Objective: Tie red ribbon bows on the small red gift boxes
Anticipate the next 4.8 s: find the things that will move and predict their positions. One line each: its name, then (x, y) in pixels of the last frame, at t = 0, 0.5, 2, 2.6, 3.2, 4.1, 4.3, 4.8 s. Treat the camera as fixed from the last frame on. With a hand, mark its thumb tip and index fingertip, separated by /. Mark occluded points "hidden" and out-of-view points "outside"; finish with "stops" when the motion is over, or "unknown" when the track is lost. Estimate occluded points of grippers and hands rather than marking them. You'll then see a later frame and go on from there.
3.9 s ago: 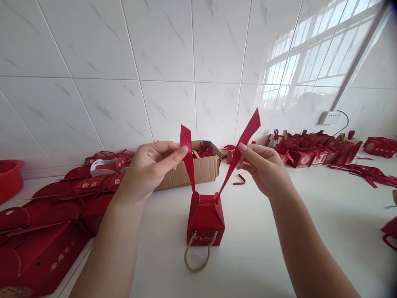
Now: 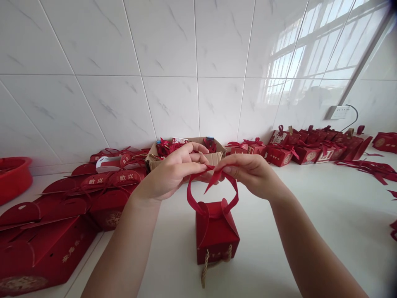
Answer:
small red gift box with rope handle: (216, 233) (222, 240) (222, 239) (223, 242) (228, 241) (251, 248) (252, 248) (243, 243)
red satin ribbon: (212, 173) (210, 161) (219, 221) (222, 224) (227, 224) (238, 212) (242, 214) (238, 215)
left hand: (210, 164)/(211, 155) (211, 142)/(215, 152) (209, 227)/(199, 226) (209, 225)/(192, 236) (211, 224)/(198, 231) (240, 204)/(228, 201) (240, 207)/(227, 202) (229, 224)/(215, 233)
right hand: (226, 168)/(212, 170) (229, 160)/(217, 157) (223, 212)/(236, 214) (237, 220)/(249, 216) (255, 220)/(258, 226) (249, 218)/(235, 200) (242, 218)/(238, 214) (245, 214)/(243, 215)

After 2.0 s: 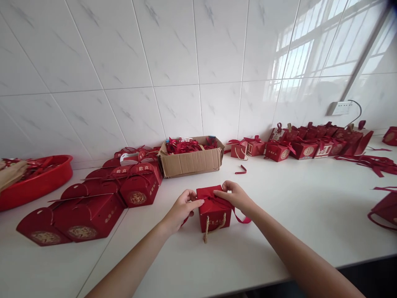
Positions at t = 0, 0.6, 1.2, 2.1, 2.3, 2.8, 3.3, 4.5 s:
small red gift box with rope handle: (214, 209) (214, 209) (217, 209) (232, 211) (233, 211) (228, 210) (227, 211) (224, 217)
red satin ribbon: (212, 197) (214, 198) (218, 198) (225, 188) (228, 189) (226, 192) (231, 196) (222, 196)
left hand: (204, 200)/(198, 200) (204, 198)/(192, 206) (206, 198)/(197, 204) (226, 182)/(219, 182) (225, 183)/(218, 182) (219, 198)/(210, 206) (213, 198)/(204, 204) (222, 180)/(230, 181)
right hand: (215, 190)/(226, 193) (224, 195)/(236, 194) (237, 194)/(241, 200) (230, 190)/(224, 181) (226, 191)/(225, 190) (229, 190)/(229, 191) (230, 192)/(232, 197) (221, 200)/(225, 206)

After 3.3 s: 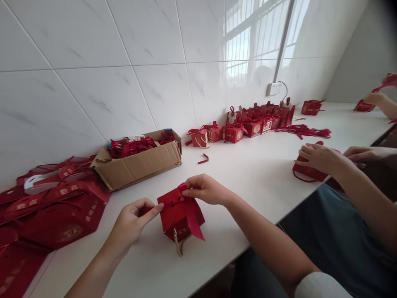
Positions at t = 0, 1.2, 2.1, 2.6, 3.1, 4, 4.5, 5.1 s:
small red gift box with rope handle: (181, 215) (173, 226) (172, 227) (175, 226) (174, 228) (171, 235) (165, 239) (167, 241)
red satin ribbon: (184, 197) (168, 203) (168, 201) (166, 202) (170, 207) (168, 208) (167, 212) (164, 215)
left hand: (164, 206)/(155, 216) (164, 184)/(175, 183) (167, 205)/(163, 202) (167, 203)/(164, 205) (166, 207)/(167, 207) (165, 204)/(163, 199) (164, 211)/(168, 209) (160, 215)/(164, 215)
right hand: (180, 194)/(184, 198) (168, 208)/(175, 212) (169, 201)/(177, 193) (171, 201)/(168, 202) (174, 204)/(171, 206) (168, 208)/(165, 212) (171, 213)/(168, 221) (173, 208)/(164, 210)

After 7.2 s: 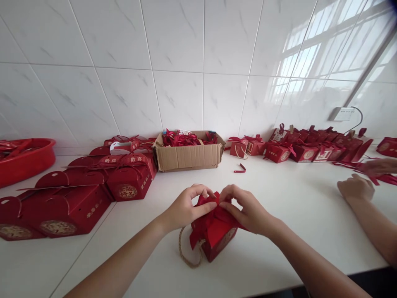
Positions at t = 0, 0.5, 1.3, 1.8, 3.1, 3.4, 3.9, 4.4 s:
small red gift box with rope handle: (216, 232) (216, 228) (217, 229) (217, 233) (253, 185) (264, 153) stops
red satin ribbon: (216, 208) (218, 209) (218, 212) (217, 214) (256, 174) (264, 145) stops
left hand: (216, 203)/(201, 205) (220, 210)/(215, 210) (220, 214)/(207, 216) (221, 211)/(200, 217) (192, 182)/(199, 184) (193, 182)/(195, 181) (30, 255)/outside unknown
right hand: (225, 204)/(220, 205) (223, 204)/(229, 202) (229, 203)/(238, 201) (231, 206)/(242, 204) (261, 192)/(267, 169) (250, 184)/(260, 170) (232, 202)/(234, 187) (231, 203)/(232, 188)

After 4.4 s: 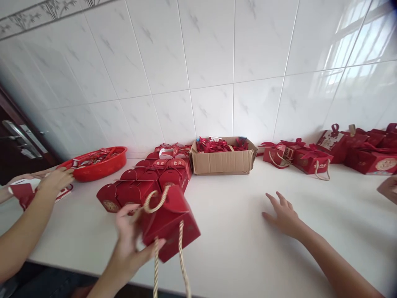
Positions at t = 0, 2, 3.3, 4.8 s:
red satin ribbon: hidden hidden (307, 163) (272, 204)

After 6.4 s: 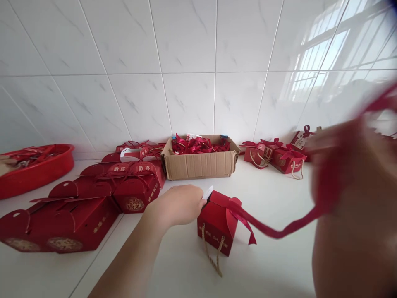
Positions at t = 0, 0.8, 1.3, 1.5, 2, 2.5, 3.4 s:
red satin ribbon: hidden (236, 212) (234, 212) (234, 214) (226, 205) (184, 182) (214, 194)
left hand: (206, 200)/(192, 211) (204, 196)/(192, 211) (203, 199)/(192, 212) (203, 199)/(193, 214) (203, 185)/(194, 195) (124, 124)/(125, 135) (172, 188)/(154, 185)

